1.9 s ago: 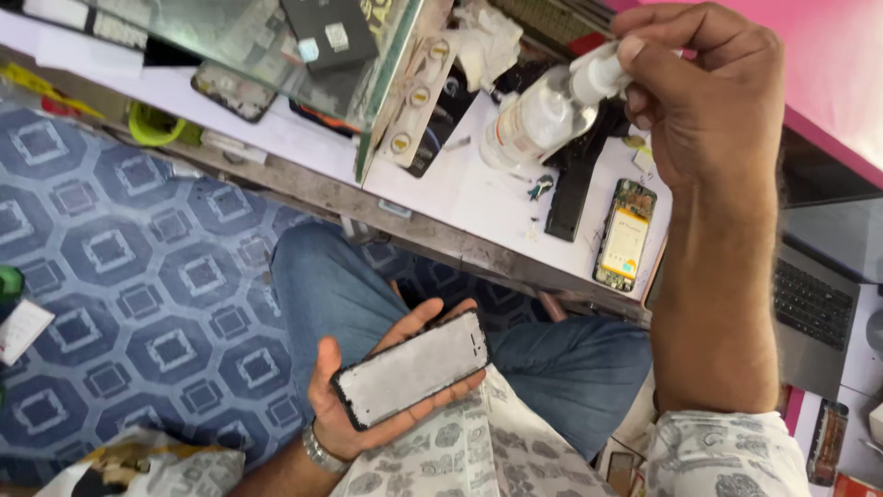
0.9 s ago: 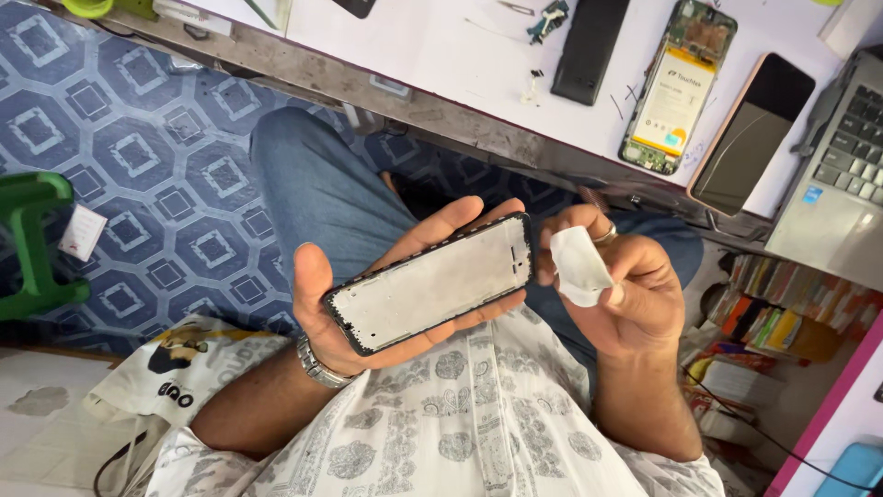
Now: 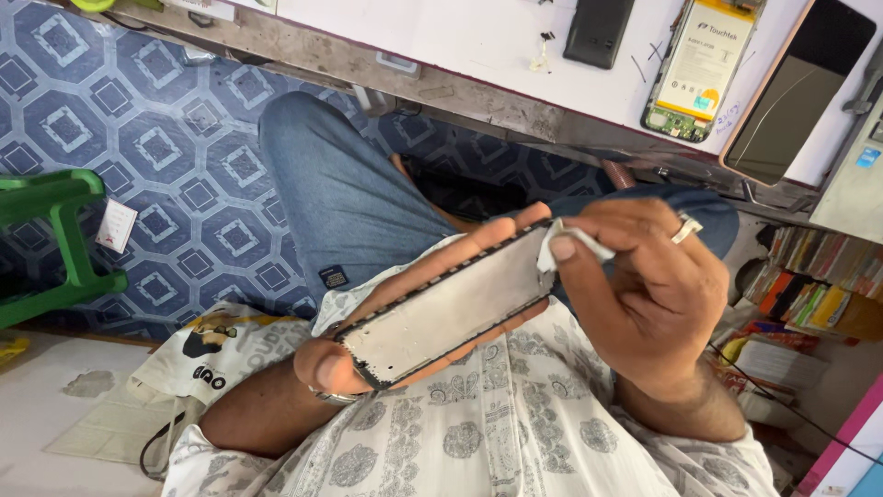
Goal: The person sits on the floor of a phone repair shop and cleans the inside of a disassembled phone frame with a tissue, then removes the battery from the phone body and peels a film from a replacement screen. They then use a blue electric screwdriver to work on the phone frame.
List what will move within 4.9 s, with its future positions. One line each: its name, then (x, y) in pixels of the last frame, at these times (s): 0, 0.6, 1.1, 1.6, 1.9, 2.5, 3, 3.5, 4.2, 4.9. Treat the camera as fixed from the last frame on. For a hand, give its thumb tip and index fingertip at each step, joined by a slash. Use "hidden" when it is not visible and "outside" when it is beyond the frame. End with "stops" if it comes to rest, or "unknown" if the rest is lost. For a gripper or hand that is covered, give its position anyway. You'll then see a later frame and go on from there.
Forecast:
disassembled phone frame with silver plate and Mi battery: (448, 306) (473, 314) (472, 314) (491, 318) (500, 332) (490, 320) (505, 316) (509, 289) (520, 275) (524, 261)
small white tissue: (559, 246) (576, 264) (580, 261) (521, 334) (537, 339) (477, 447) (523, 376) (564, 314) (554, 322) (507, 366)
left hand: (324, 368)/(512, 220) (336, 393)/(511, 223) (318, 418)/(514, 211) (360, 462)/(540, 195) outside/(553, 208) outside/(536, 192) outside/(548, 185) (394, 462)/(546, 164) (411, 422)/(562, 156) (410, 403)/(573, 172)
right hand: (562, 233)/(578, 223) (586, 254)/(601, 247) (606, 256)/(597, 245) (546, 328)/(526, 332) (562, 363)/(548, 362) (498, 468)/(486, 461) (568, 312)/(574, 324) (511, 354)/(514, 375) (510, 357)/(512, 385) (503, 367)/(496, 393)

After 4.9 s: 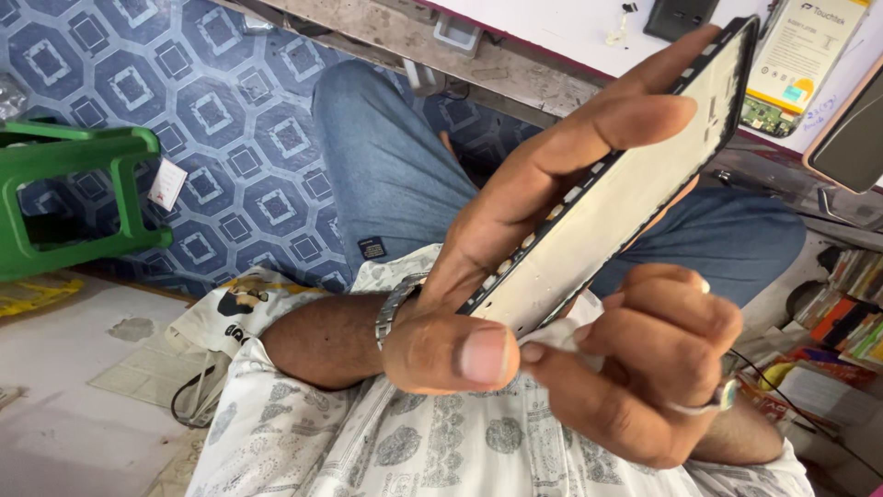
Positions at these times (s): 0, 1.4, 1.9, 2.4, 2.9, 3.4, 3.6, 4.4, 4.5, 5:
disassembled phone frame with silver plate and Mi battery: (618, 200) (598, 320) (644, 265) (635, 225) (639, 226) (643, 228) (677, 230) (715, 257) (674, 231) (669, 252)
small white tissue: (556, 337) (638, 255) (734, 204) (781, 204) (697, 227) (685, 234) (715, 241) (817, 213) (709, 256) (777, 222)
left hand: (492, 337)/(671, 114) (578, 208)/(699, 242) (525, 177)/(698, 188) (642, 268)/(654, 240) (655, 275)/(661, 216) (648, 282)/(644, 220) (677, 284)/(670, 216) (691, 312)/(678, 288) (669, 287)/(662, 268) (652, 311)/(650, 284)
right hand: (550, 339)/(545, 361) (676, 253)/(653, 229) (717, 180)/(717, 176) (761, 194)/(791, 167) (702, 215)/(719, 201) (684, 217)/(698, 209) (715, 242)/(728, 226) (790, 199)/(791, 195) (719, 241)/(722, 226) (752, 214)/(761, 196)

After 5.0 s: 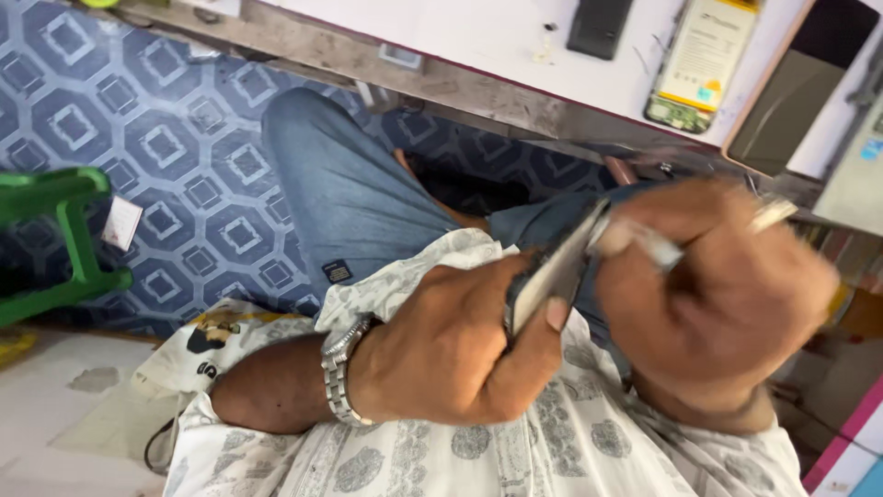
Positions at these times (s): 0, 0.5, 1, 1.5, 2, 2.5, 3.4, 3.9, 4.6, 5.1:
disassembled phone frame with silver plate and Mi battery: (556, 273) (532, 283) (537, 279) (525, 295) (445, 265) (505, 272) (498, 337) (520, 331) (566, 304) (585, 296)
small white tissue: (637, 240) (613, 268) (619, 304) (563, 304) (583, 362) (587, 317) (583, 311) (543, 350) (539, 412) (551, 395)
left hand: (548, 324)/(543, 302) (539, 317)/(528, 306) (544, 335)/(533, 312) (529, 349)/(523, 324) (462, 299)/(479, 279) (514, 311)/(514, 294) outside/(490, 249) outside/(562, 209) outside/(605, 176) outside/(620, 161)
right hand: (620, 234)/(623, 220) (597, 266)/(597, 259) (625, 300)/(642, 282) (559, 289)/(574, 283) (551, 355)/(545, 347) (593, 327)/(601, 310) (584, 314)/(606, 300) (520, 345)/(550, 352) (534, 366)/(541, 401) (590, 374)/(594, 373)

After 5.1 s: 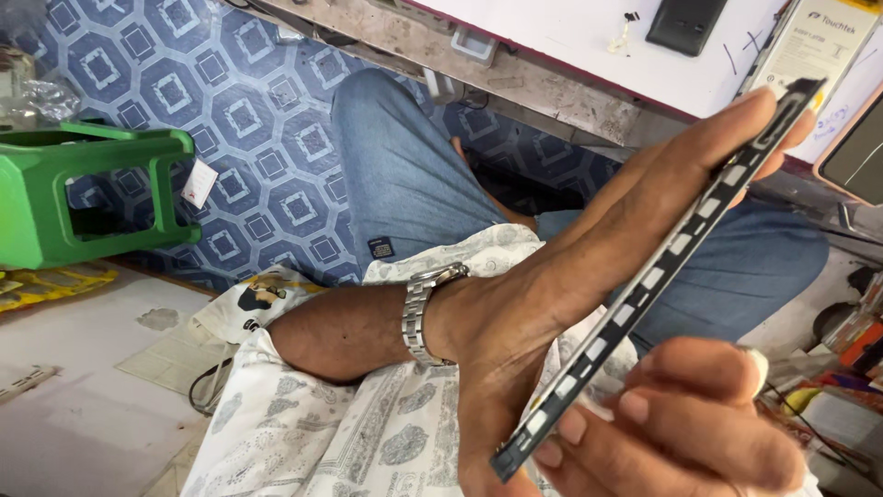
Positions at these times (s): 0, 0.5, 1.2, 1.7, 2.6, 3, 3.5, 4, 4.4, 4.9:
disassembled phone frame with silver plate and Mi battery: (655, 283) (634, 268) (594, 274) (564, 275) (630, 273) (512, 129) (458, 118) (467, 113) (496, 134) (481, 140)
small white tissue: (586, 407) (555, 417) (552, 448) (531, 442) (599, 408) (607, 279) (560, 237) (582, 237) (577, 252) (678, 189)
left hand: outside/(715, 149) outside/(691, 152) (523, 400)/(649, 74) (522, 442)/(569, 89) outside (329, 97)/(590, 13) (322, 233)/(564, 101) (309, 228)/(595, 121) (370, 252)/(566, 259) (377, 269)/(550, 301)
right hand: (633, 393)/(639, 392) (589, 439)/(590, 426) (573, 476)/(569, 443) (523, 429)/(528, 443) (604, 414)/(614, 391) (609, 272)/(626, 265) (570, 236)/(568, 246) (550, 241)/(548, 265) (570, 235)/(558, 262) (624, 199)/(650, 220)

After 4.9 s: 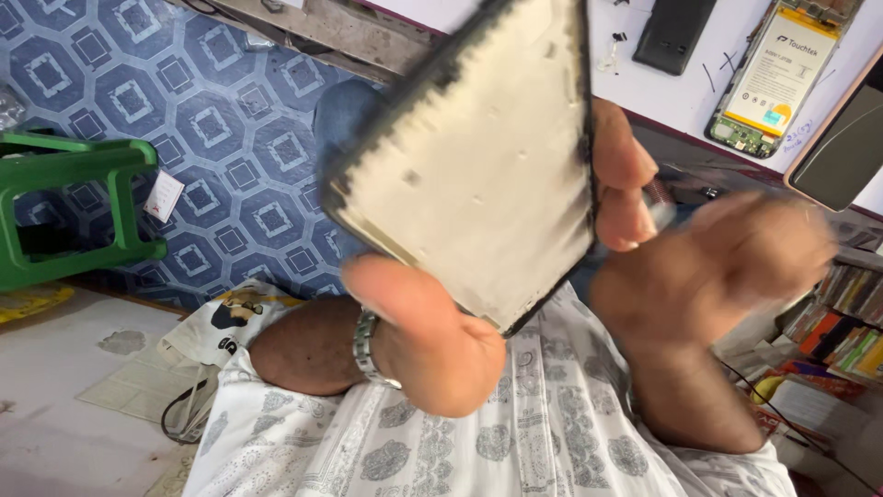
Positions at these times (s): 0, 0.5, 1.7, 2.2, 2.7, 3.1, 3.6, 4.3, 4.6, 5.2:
disassembled phone frame with silver plate and Mi battery: (476, 173) (438, 208) (501, 190) (522, 184) (469, 204) (479, 237) (470, 241) (464, 226) (479, 169) outside
small white tissue: (660, 217) hidden (610, 305) (604, 303) (695, 229) (673, 274) (641, 337) (629, 281) (642, 240) (591, 149)
left hand: (380, 305)/(544, 325) (325, 372)/(501, 394) (425, 328)/(553, 350) (447, 315)/(566, 336) (384, 368)/(530, 391) (360, 400)/(516, 409) (333, 373)/(499, 376) (326, 269)/(519, 289) (317, 188)/(524, 233) (233, 1)/(504, 122)
right hand: (609, 225)/(635, 245) (620, 271)/(615, 254) (576, 309)/(567, 337) (572, 313)/(572, 327) (656, 245)/(688, 238) (605, 274)/(618, 256) (646, 315)/(652, 312) (648, 270)/(671, 261) (718, 191)/(707, 195) (597, 142)/(625, 153)

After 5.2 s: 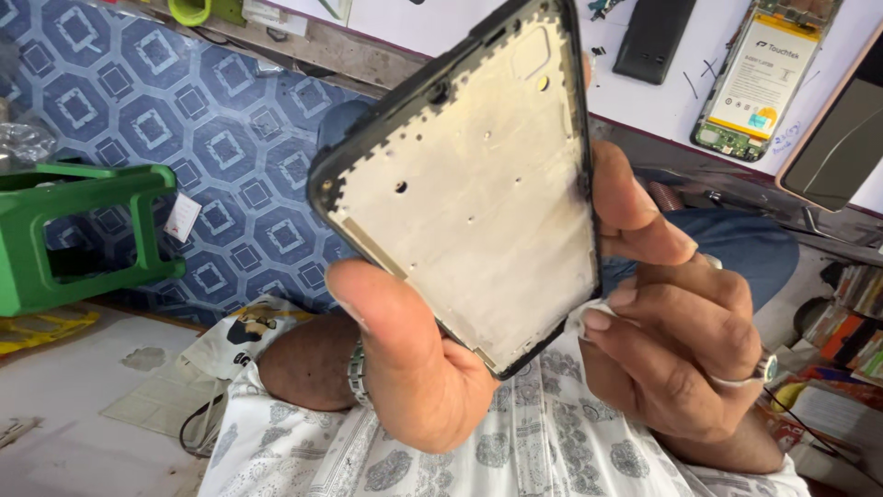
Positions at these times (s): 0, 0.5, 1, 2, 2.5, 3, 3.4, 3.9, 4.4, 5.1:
disassembled phone frame with silver plate and Mi battery: (476, 200) (460, 69) (485, 270) (568, 266) (547, 328) (539, 328) (575, 288) (536, 260) (546, 258) (558, 263)
small white tissue: (585, 318) (546, 245) (690, 393) hidden hidden hidden hidden hidden hidden hidden
left hand: (390, 303)/(529, 323) (379, 110)/(552, 144) (391, 221)/(560, 235) (537, 312)/(517, 188) (551, 299)/(561, 271) (551, 284)/(561, 276) (544, 321)/(558, 295) (505, 307)/(520, 286) (514, 365)/(514, 256) (514, 383)/(519, 275)
right hand: (589, 306)/(605, 331) (518, 252)/(525, 251) (712, 392)/(734, 376) (576, 291)/(569, 248) (564, 349)/(554, 316) (557, 351)/(546, 322) (594, 311)/(581, 275) (570, 322)/(550, 308) (578, 322)/(558, 306) (573, 347)/(561, 318)

